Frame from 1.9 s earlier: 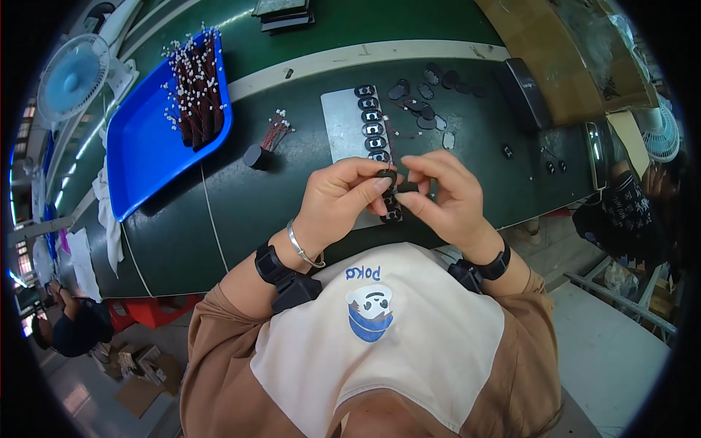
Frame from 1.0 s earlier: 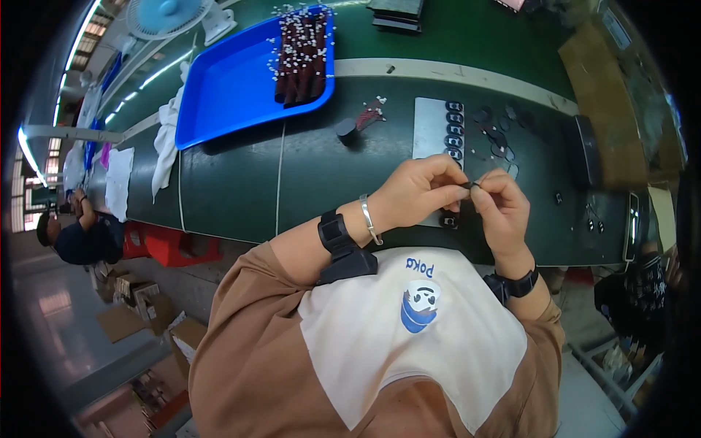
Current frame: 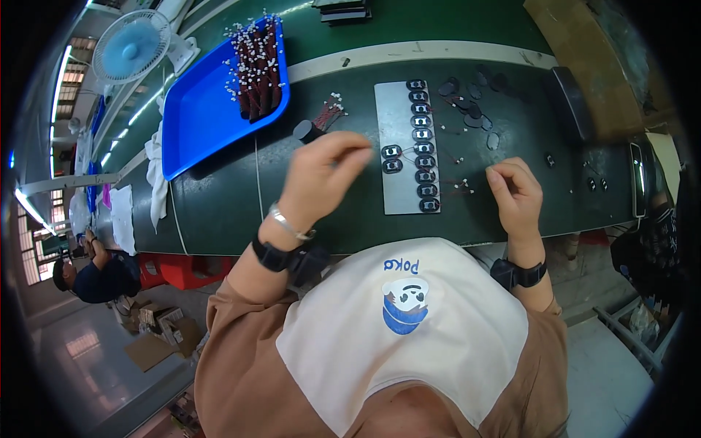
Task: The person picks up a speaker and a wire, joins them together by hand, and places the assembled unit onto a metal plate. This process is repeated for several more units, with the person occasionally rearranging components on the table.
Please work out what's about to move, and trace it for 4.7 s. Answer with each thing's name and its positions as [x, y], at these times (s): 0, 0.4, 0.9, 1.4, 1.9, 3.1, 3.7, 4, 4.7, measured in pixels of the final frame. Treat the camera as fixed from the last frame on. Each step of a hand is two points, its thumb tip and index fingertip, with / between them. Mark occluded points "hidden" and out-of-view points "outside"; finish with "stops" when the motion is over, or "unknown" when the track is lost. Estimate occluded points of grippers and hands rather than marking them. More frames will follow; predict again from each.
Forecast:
small black oval speaker with wire: [391, 151] [390, 152] [383, 153] [413, 162] [426, 186] [427, 193] [423, 214] [431, 228] [426, 203]
left hand: [364, 148]/[358, 137] [388, 158]/[391, 144] [384, 165]/[389, 149] [413, 158]/[417, 148] [428, 189]/[436, 182] [429, 193]/[437, 181] [421, 212]/[433, 198] [423, 234]/[439, 219] [419, 210]/[436, 191]
right hand: [492, 172]/[492, 172] [491, 174]/[494, 173] [490, 174]/[493, 173] [457, 186]/[465, 159] [448, 198]/[445, 190] [449, 199]/[449, 188] [433, 234]/[439, 211] [458, 220]/[464, 192] [476, 164]/[483, 146]

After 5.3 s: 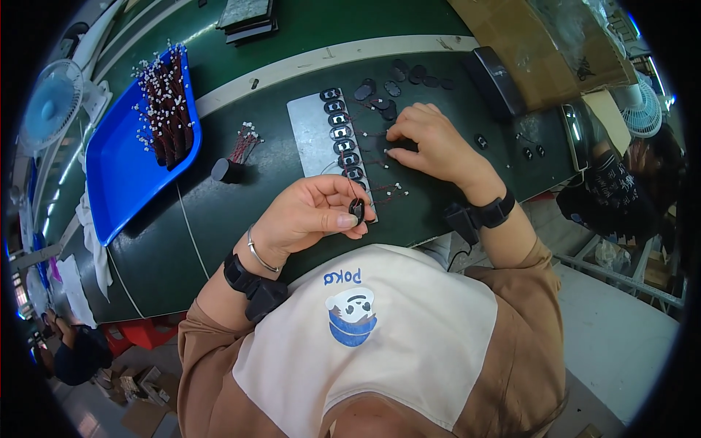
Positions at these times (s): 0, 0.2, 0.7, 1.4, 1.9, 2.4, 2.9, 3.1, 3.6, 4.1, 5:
small black oval speaker with wire: [356, 211] [355, 201] [354, 199] [352, 198] [355, 200] [350, 194] [354, 211] [355, 212] [351, 185] stops
black oval foam pad: [384, 143] hidden hidden hidden [383, 117] [397, 116] [370, 193] [369, 195] [362, 191] stops
left hand: [350, 218]/[366, 195] [347, 209]/[364, 187] [348, 205]/[363, 184] [348, 205]/[361, 185] [350, 205]/[363, 185] [347, 202]/[360, 181] [348, 223]/[363, 197] [348, 222]/[363, 194] [333, 186]/[354, 171] [340, 178]/[359, 168] [349, 183]/[364, 174]
right hand: [397, 155]/[393, 135] [403, 149]/[401, 133] [377, 122]/[372, 108] [379, 126]/[371, 107] [396, 130]/[393, 107] [399, 136]/[398, 110] [376, 210]/[370, 179] [376, 212]/[369, 181] [368, 212]/[360, 171] [365, 204]/[357, 165] [366, 203]/[359, 167]

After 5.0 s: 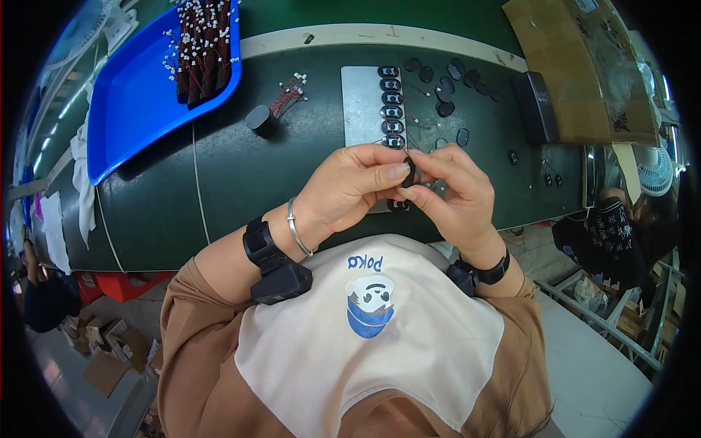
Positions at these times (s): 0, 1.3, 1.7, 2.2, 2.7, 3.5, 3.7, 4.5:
small black oval speaker with wire: [406, 172] [409, 172] [405, 167] [403, 179] [401, 187] [257, 114] stops
small black oval speaker with wire: hidden hidden hidden hidden hidden [357, 160] [353, 163] [350, 188]
black oval foam pad: [409, 172] [404, 173] [400, 167] [399, 179] [397, 184] hidden hidden hidden
left hand: [397, 166]/[410, 160] [398, 182]/[397, 168] [393, 178]/[389, 167] [393, 186]/[390, 179] [378, 189]/[382, 180] [319, 144]/[315, 131] [348, 171]/[348, 156] [342, 194]/[351, 155]
right hand: [407, 190]/[412, 152] [409, 178]/[417, 176] [400, 181]/[408, 162] [401, 186]/[413, 176] [403, 191]/[410, 182] [471, 158]/[469, 154] [470, 160]/[469, 156] [373, 183]/[364, 171]

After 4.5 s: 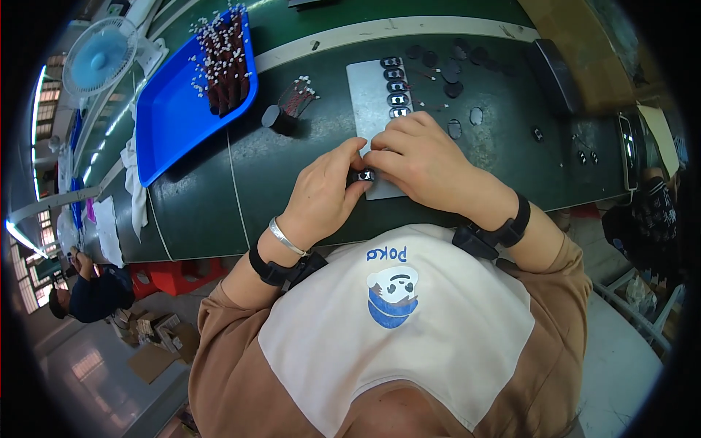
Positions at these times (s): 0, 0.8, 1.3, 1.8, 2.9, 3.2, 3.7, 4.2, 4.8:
small black oval speaker with wire: [365, 175] [376, 188] [386, 187] [387, 193] [390, 193] [392, 190] [395, 183] [397, 198] [384, 174]
left hand: [362, 183]/[363, 144] [376, 190]/[385, 174] [384, 184]/[392, 177] [390, 198]/[396, 185] [391, 194]/[394, 186] [393, 187]/[394, 180] [391, 185]/[394, 174] [389, 195]/[403, 191] [373, 174]/[391, 163]
right hand: [389, 171]/[375, 158] [406, 187]/[402, 181] [411, 192]/[410, 184] [414, 195]/[414, 190] [419, 202]/[411, 192] [421, 199]/[411, 190] [418, 195]/[414, 178] [411, 214]/[410, 197] [484, 130]/[485, 105]

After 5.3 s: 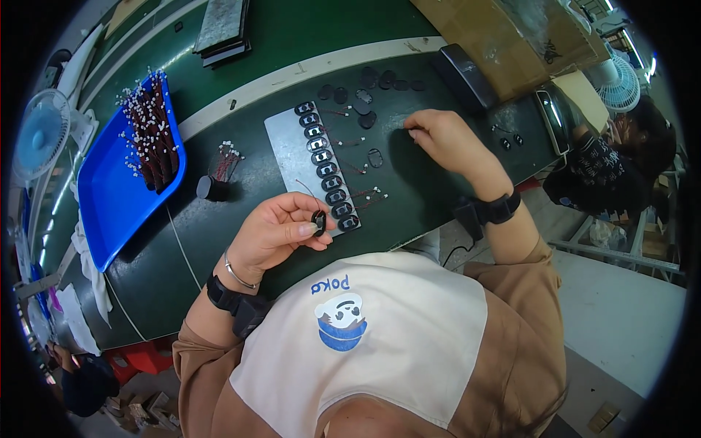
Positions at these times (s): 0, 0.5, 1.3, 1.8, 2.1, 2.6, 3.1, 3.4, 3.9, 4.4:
small black oval speaker with wire: [319, 222] [318, 222] [314, 223] [333, 228] [333, 231] [317, 208] [325, 201] stops
black oval foam pad: hidden hidden [425, 188] [352, 210] [344, 212] [341, 207] [328, 200] stops
left hand: [309, 224]/[323, 207] [309, 224]/[319, 206] [308, 227]/[319, 207] [322, 232]/[339, 213] [323, 241]/[335, 219] [305, 214]/[325, 195] [309, 201]/[329, 189] [313, 198]/[332, 188] [316, 198]/[332, 189] [319, 203]/[333, 189]
right hand: [412, 133]/[407, 123] [435, 155]/[437, 153] [436, 196]/[424, 180] [364, 222]/[357, 198] [355, 227]/[344, 200] [350, 221]/[340, 188] [337, 215]/[324, 184] stops

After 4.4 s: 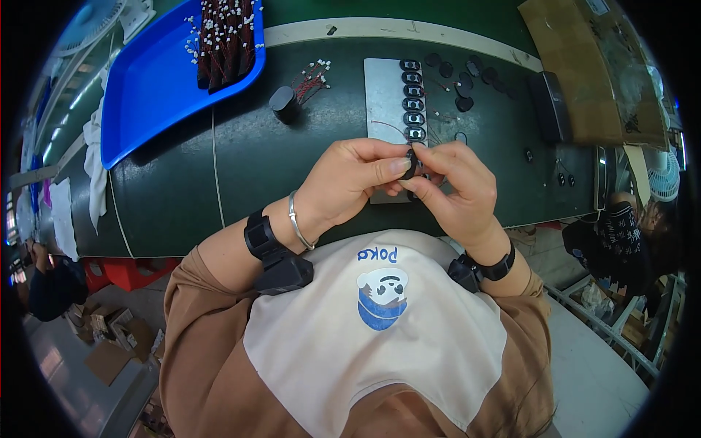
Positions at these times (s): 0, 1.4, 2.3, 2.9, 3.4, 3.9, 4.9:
small black oval speaker with wire: [409, 164] [396, 171] [396, 187] [391, 180] [314, 109] [268, 95] [256, 102]
small black oval speaker with wire: [411, 66] [411, 66] [411, 66] [411, 66] [411, 66] [411, 66] [392, 63]
black oval foam pad: [410, 164] [396, 171] [396, 187] [391, 180] [314, 109] [268, 95] [256, 102]
left hand: [399, 161]/[413, 153] [388, 184]/[387, 172] [387, 194]/[387, 181] [384, 188]/[381, 180] [304, 114]/[310, 102] [257, 94]/[259, 88] [387, 68]/[383, 60]
right hand: [411, 179]/[415, 146] [408, 185]/[412, 173] [419, 204]/[411, 178] [403, 186]/[413, 182] [444, 163]/[445, 154] [474, 153]/[473, 152] [462, 158]/[464, 155]

